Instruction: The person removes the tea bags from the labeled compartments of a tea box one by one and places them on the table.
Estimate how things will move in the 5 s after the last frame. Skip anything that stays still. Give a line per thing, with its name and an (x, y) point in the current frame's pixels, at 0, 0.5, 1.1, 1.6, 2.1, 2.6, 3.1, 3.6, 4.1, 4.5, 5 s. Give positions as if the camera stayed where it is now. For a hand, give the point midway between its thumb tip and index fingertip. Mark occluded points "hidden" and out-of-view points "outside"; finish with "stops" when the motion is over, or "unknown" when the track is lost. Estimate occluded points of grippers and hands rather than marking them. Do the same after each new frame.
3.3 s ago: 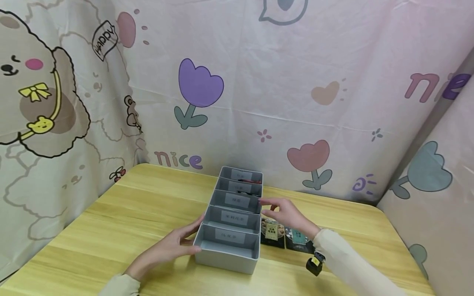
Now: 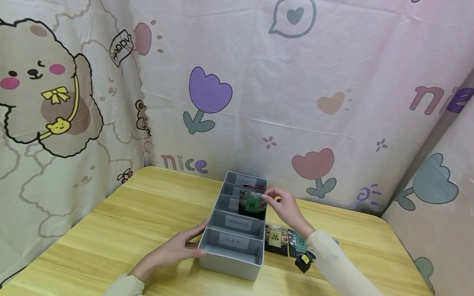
green-label tea bag: (253, 204) (264, 205) (288, 213) (302, 221) (318, 228) (340, 231) (360, 245) (359, 253) (358, 255) stops
right hand: (258, 198) (271, 196) (294, 205) (308, 212) (324, 218) (349, 223) (365, 234) (365, 243) (363, 244) (363, 242) (362, 240)

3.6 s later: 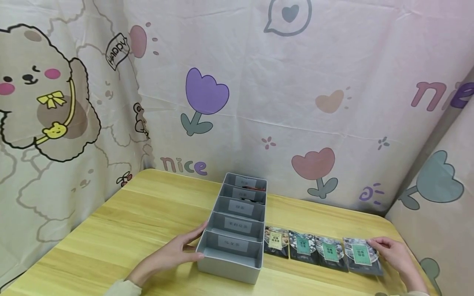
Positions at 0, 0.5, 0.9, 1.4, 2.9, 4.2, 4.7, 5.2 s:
right hand: (368, 244) (366, 245) (366, 243) (365, 241) (298, 229) (259, 204) (254, 207) (254, 207)

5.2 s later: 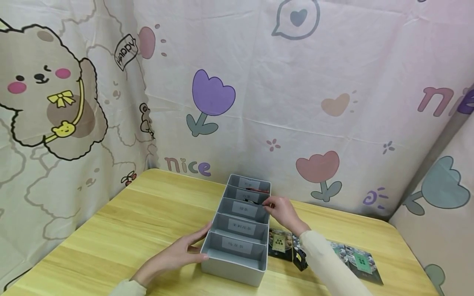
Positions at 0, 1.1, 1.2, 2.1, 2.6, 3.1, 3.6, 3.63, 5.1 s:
white and black tea bag: (255, 203) (256, 200) (256, 199) (256, 195) (256, 194) (260, 201) (262, 207) (262, 207) (274, 228)
right hand: (258, 209) (261, 202) (262, 200) (264, 192) (265, 189) (266, 189) (270, 196) (270, 196) (284, 218)

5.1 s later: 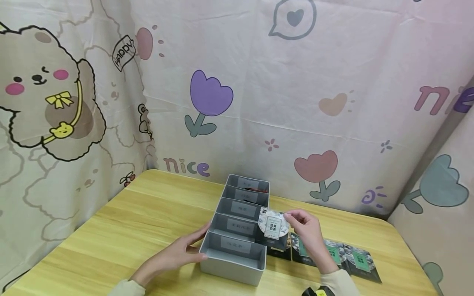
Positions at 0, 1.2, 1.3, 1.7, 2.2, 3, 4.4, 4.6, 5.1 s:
white and black tea bag: (273, 228) (284, 253) (284, 255) (281, 263) (278, 271) (276, 277) stops
right hand: (282, 217) (290, 243) (289, 244) (285, 249) (284, 259) (285, 261) (291, 226) (286, 215) (266, 204)

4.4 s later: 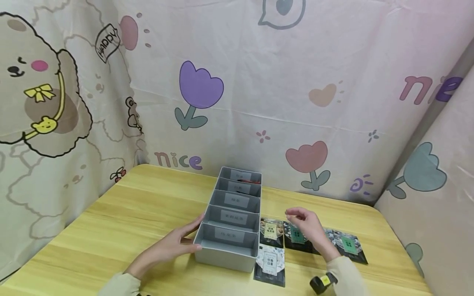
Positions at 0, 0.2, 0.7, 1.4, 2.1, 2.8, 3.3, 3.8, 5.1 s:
white and black tea bag: (244, 194) (244, 194) (244, 194) (244, 194) (245, 195) (246, 194) (247, 188) (248, 186) (259, 213)
right hand: (283, 216) (278, 205) (258, 196) (249, 198) (249, 199) (249, 198) (252, 184) (252, 179) (267, 203)

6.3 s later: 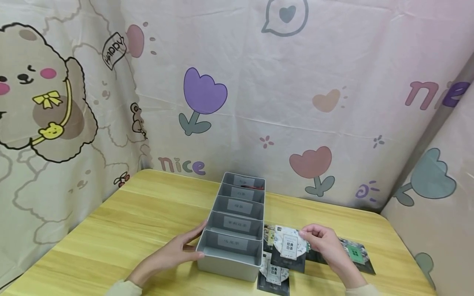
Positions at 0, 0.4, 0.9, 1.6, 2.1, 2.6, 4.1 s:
white and black tea bag: (290, 247) (296, 254) (304, 260) (308, 269) (307, 274) stops
right hand: (296, 236) (302, 242) (309, 247) (311, 256) (310, 263) (310, 263) (288, 207)

